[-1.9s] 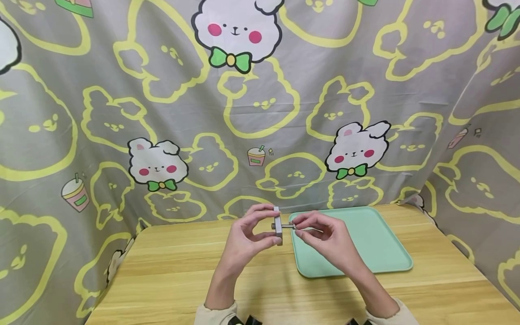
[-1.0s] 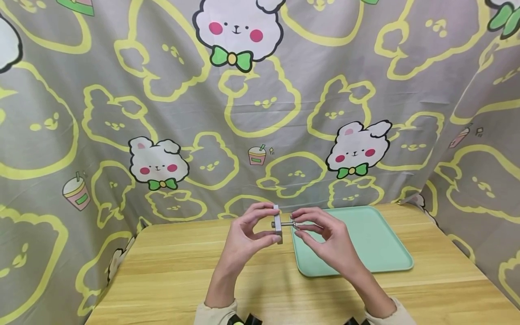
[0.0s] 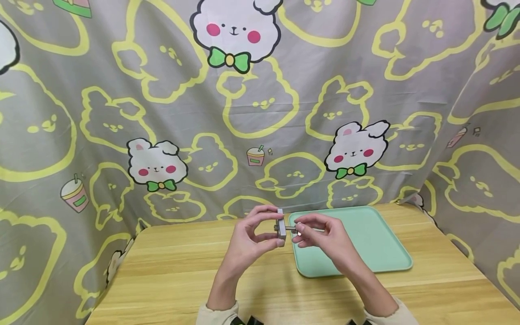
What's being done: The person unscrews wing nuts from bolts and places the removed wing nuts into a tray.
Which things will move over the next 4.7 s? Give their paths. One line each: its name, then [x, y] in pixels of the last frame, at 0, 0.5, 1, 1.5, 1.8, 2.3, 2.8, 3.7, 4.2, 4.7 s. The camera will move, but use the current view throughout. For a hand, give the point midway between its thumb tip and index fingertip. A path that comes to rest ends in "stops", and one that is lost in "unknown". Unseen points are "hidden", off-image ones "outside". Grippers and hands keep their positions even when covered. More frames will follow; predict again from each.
gray square block with bolt: [281, 227] [280, 228] [281, 228] [279, 226] [276, 225] [274, 224] [273, 241] [269, 270] [272, 276] [282, 284]
small metal wing nut: [297, 229] [297, 228] [296, 229] [296, 228] [295, 226] [303, 226] [323, 233] [333, 244] [326, 247] [326, 247]
left hand: [284, 231] [283, 231] [283, 230] [281, 230] [279, 227] [275, 227] [274, 237] [272, 270] [274, 276] [286, 285]
right hand: [297, 226] [298, 226] [298, 227] [298, 231] [299, 233] [305, 225] [321, 231] [334, 245] [336, 244] [335, 249]

